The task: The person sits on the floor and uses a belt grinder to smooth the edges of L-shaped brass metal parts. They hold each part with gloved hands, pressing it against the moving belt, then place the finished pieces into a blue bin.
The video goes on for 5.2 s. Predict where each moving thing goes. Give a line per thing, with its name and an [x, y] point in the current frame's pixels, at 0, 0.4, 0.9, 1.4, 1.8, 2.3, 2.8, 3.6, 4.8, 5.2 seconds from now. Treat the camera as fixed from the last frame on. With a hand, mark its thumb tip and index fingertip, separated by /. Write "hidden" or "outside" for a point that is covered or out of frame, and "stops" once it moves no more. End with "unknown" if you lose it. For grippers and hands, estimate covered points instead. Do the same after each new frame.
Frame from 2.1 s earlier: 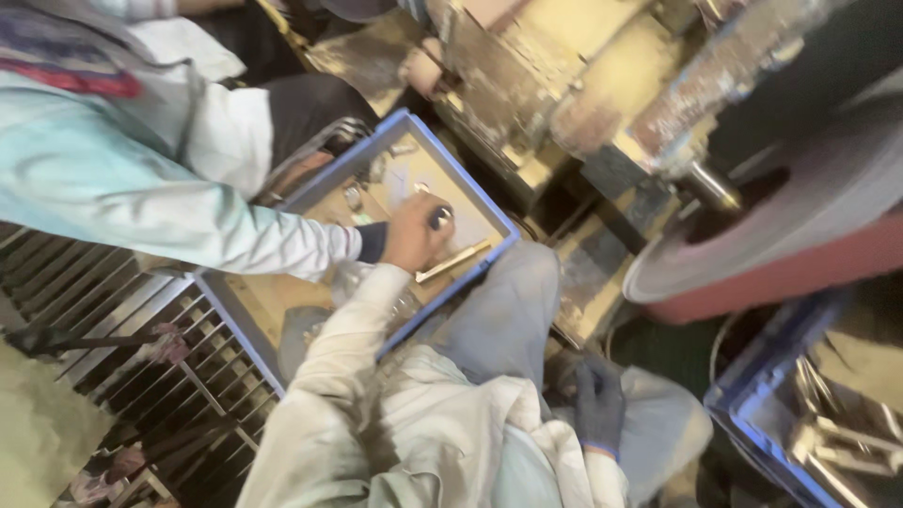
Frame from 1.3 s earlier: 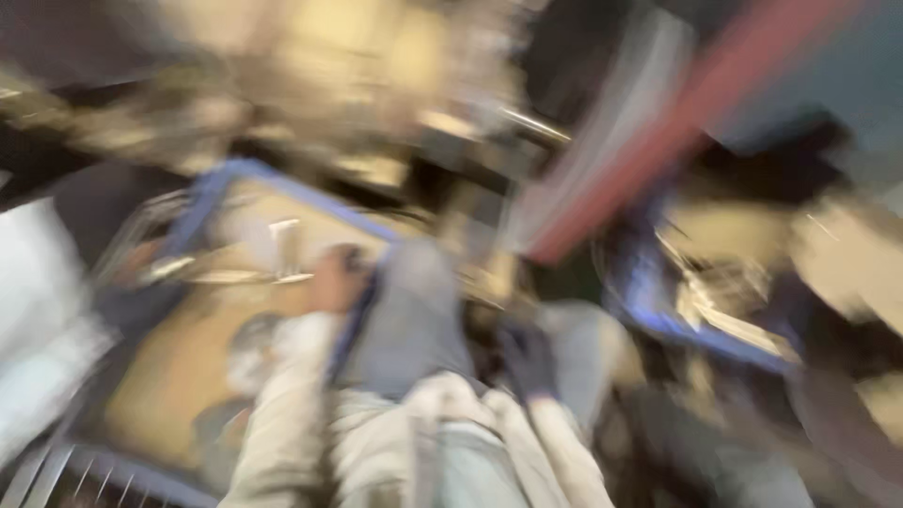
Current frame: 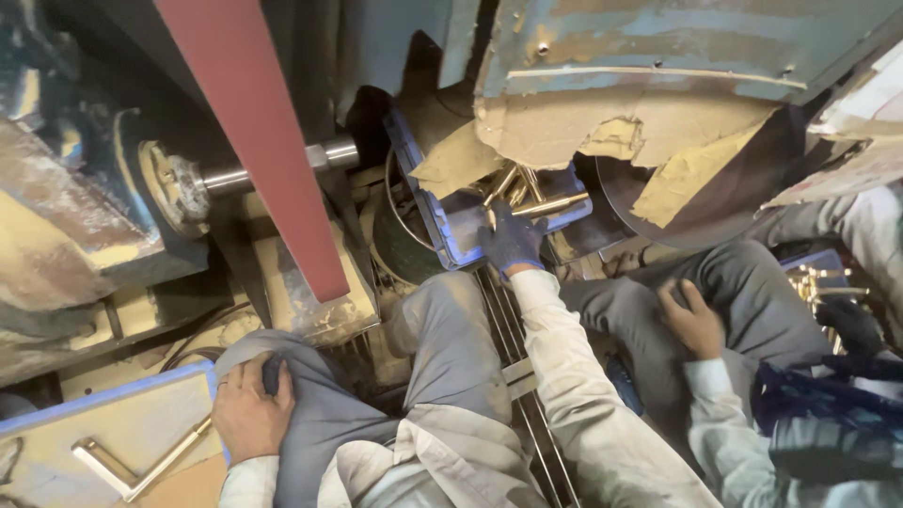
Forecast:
L-shaped brass part: hidden [497, 217] [488, 230] [507, 239] [506, 315] [431, 370] [419, 357] [429, 352] [395, 286] [373, 286]
dark cloth pad with orange trim: [271, 374] [273, 377] [275, 376] [282, 392] [313, 367] [368, 386] [348, 399] [352, 399] [336, 335] [318, 341]
left hand: [283, 364]/[266, 353] [284, 368]/[267, 357] [286, 369]/[268, 357] [299, 395]/[271, 363] [331, 367]/[307, 340] [373, 360]/[377, 352] [352, 379]/[352, 354] [367, 384]/[362, 356] [337, 313]/[346, 307] [316, 318]/[322, 312]
right hand: [484, 227]/[496, 202] [483, 220]/[496, 214] [464, 235]/[489, 211] [522, 227]/[529, 216] [552, 275]/[538, 262] [454, 319]/[439, 302] [414, 370]/[410, 345] [435, 365]/[435, 333] [402, 291]/[406, 270] [373, 291]/[371, 269]

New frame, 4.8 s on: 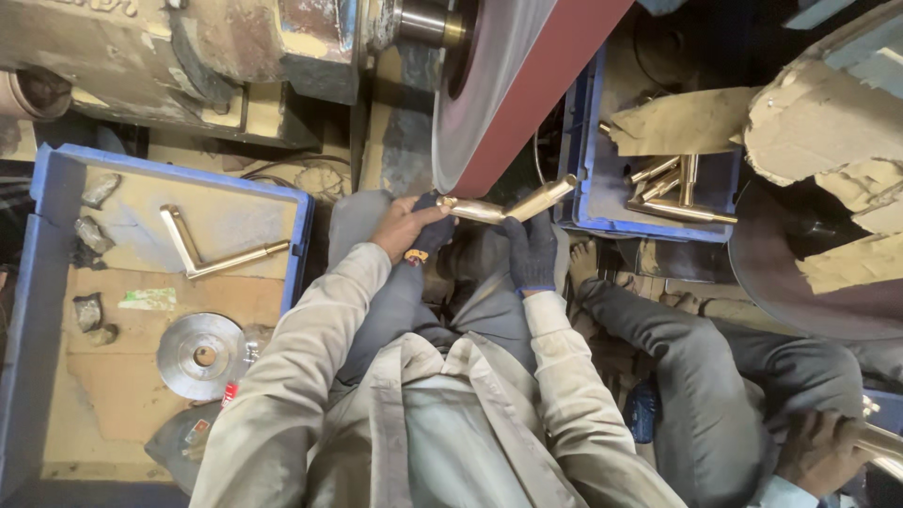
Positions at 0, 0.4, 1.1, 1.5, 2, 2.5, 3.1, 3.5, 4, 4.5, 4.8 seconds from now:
L-shaped brass part: [508, 213] [488, 202] [502, 204] [490, 196] [478, 203] [501, 205] [500, 205] [470, 207] [466, 206] [486, 213] [462, 206]
dark cloth pad with orange trim: [432, 229] [410, 225] [427, 223] [411, 220] [414, 222] [427, 223] [427, 224] [418, 225] [419, 222] [425, 223] [417, 225]
left hand: [445, 209]/[452, 208] [421, 203]/[426, 200] [437, 202]/[443, 199] [420, 198]/[423, 193] [422, 197]/[426, 194] [439, 201]/[443, 201] [438, 200]/[443, 203] [428, 199]/[432, 202] [428, 198]/[432, 203] [436, 200]/[440, 205] [427, 197]/[432, 207]
right hand: [510, 221]/[522, 204] [486, 207]/[494, 185] [504, 209]/[513, 192] [488, 202]/[493, 181] [491, 198]/[491, 185] [506, 201]/[503, 192] [507, 199]/[503, 208] [495, 194]/[488, 198] [491, 190]/[485, 191] [498, 197]/[497, 196] [489, 185]/[483, 188]

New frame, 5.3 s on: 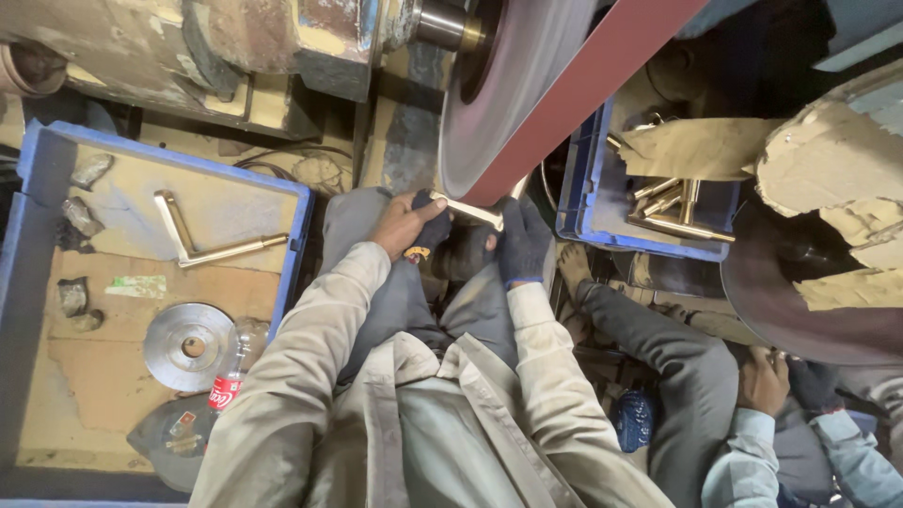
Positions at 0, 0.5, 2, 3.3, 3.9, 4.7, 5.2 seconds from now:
L-shaped brass part: [484, 214] [501, 224] [526, 228] [525, 225] [529, 221] [521, 217] [496, 207]
dark cloth pad with orange trim: [430, 226] [438, 229] [450, 241] [459, 234] [454, 238] [449, 233] [448, 225]
left hand: [443, 202]/[447, 210] [452, 206]/[454, 212] [462, 228]/[465, 221] [473, 216]/[476, 219] [471, 220]/[473, 215] [465, 214]/[469, 210] [464, 207]/[462, 216]
right hand: [510, 201]/[501, 208] [519, 210]/[521, 210] [525, 226]/[538, 209] [523, 229]/[521, 220] [531, 222]/[533, 212] [527, 212]/[521, 211] [513, 190]/[510, 208]

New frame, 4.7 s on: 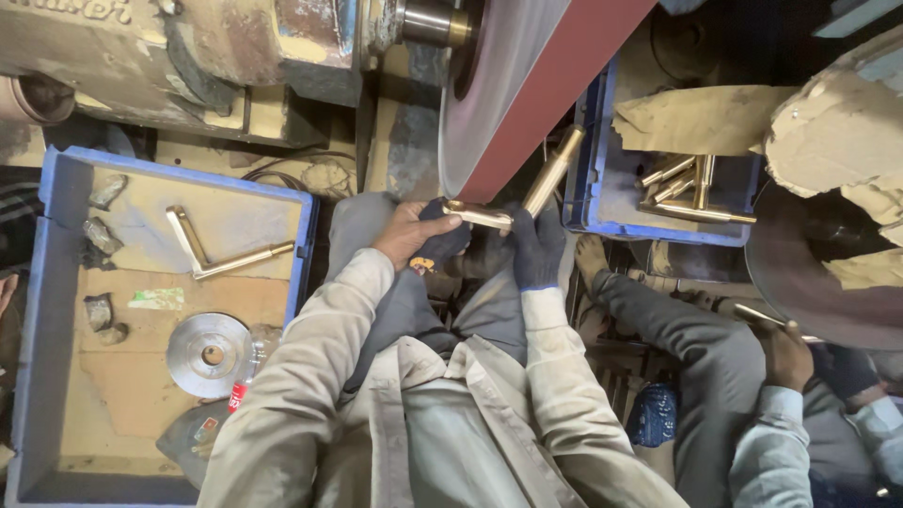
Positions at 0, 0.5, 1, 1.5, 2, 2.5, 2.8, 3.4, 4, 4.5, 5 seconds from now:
L-shaped brass part: [515, 216] [490, 208] [502, 215] [491, 212] [470, 207] [493, 216] [463, 206] [463, 209] [476, 218] [458, 210] [472, 216]
dark cloth pad with orange trim: [443, 237] [443, 229] [440, 236] [438, 232] [432, 228] [429, 238] [426, 227] [421, 231] [418, 238] [417, 232] [420, 241]
left hand: [457, 217]/[463, 212] [457, 209]/[456, 218] [454, 218]/[456, 214] [450, 212]/[453, 213] [445, 205]/[446, 210] [443, 218]/[446, 212] [439, 206]/[439, 211] [435, 208]/[437, 207] [431, 211]/[432, 203] [424, 192]/[428, 210] [422, 202]/[429, 209]
right hand: [520, 211]/[515, 210] [506, 189]/[504, 207] [518, 205]/[517, 193] [514, 193]/[510, 205] [498, 185]/[488, 191] [511, 202]/[506, 205] [491, 187]/[484, 191] [500, 191]/[489, 193] [501, 205]/[493, 210] [490, 195]/[482, 210] [499, 209]/[502, 179]

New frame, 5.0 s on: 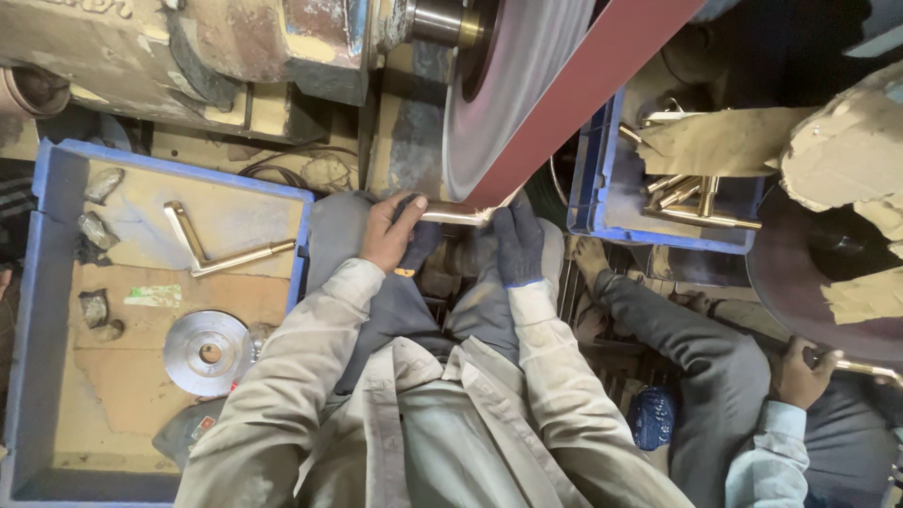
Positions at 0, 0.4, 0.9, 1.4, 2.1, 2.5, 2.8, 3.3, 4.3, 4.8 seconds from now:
L-shaped brass part: [473, 216] [455, 212] [484, 236] [526, 269] [526, 292] [483, 307] [477, 291] [472, 285] [475, 270] [481, 245]
dark cloth pad with orange trim: [419, 240] [415, 236] [418, 252] [372, 237] [409, 263] [436, 266] [444, 248] [442, 244] stops
left hand: [422, 201]/[429, 207] [414, 191]/[419, 210] [426, 207]/[433, 217] [393, 218]/[381, 209] [426, 283]/[424, 237] [457, 264]/[466, 244] [464, 239]/[473, 229] [464, 234]/[474, 221] [449, 213]/[447, 214] [447, 212]/[454, 225]
right hand: [500, 209]/[504, 179] [491, 197]/[482, 197] [488, 238]/[498, 210] [517, 280]/[537, 262] [518, 298]/[527, 286] [493, 325]/[490, 314] [506, 296]/[492, 290] [502, 287]/[488, 284] [491, 278]/[494, 260] [526, 236]/[507, 238]

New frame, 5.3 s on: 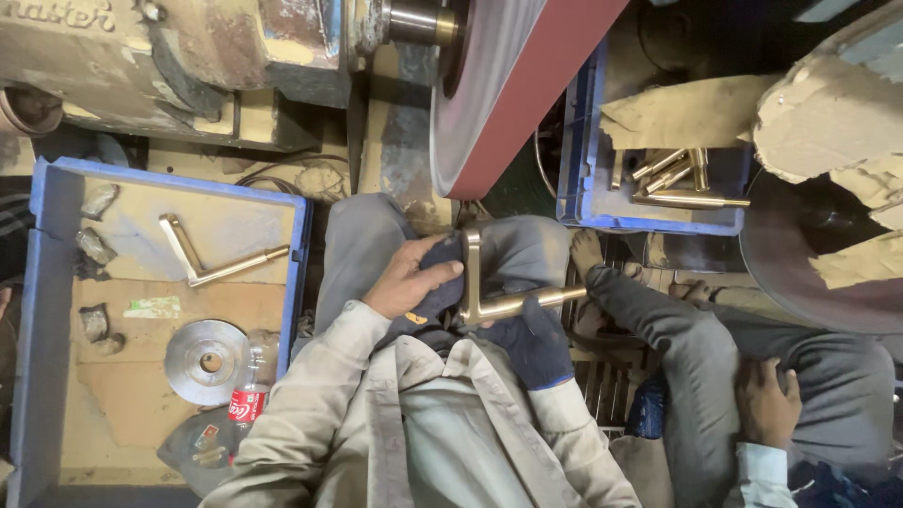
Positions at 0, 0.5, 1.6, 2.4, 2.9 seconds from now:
L-shaped brass part: [490, 308] [492, 300] [479, 223] [469, 211] [460, 209]
dark cloth pad with orange trim: [440, 277] [433, 256] [433, 227] [429, 220] [427, 222]
left hand: [455, 268]/[464, 249] [442, 240]/[441, 236] [435, 195]/[441, 196] [425, 192]/[435, 193] [426, 190]/[438, 196]
right hand: [535, 298]/[506, 294] [537, 283]/[514, 282] [519, 213]/[495, 211] [507, 199]/[477, 198] [493, 189]/[470, 185]

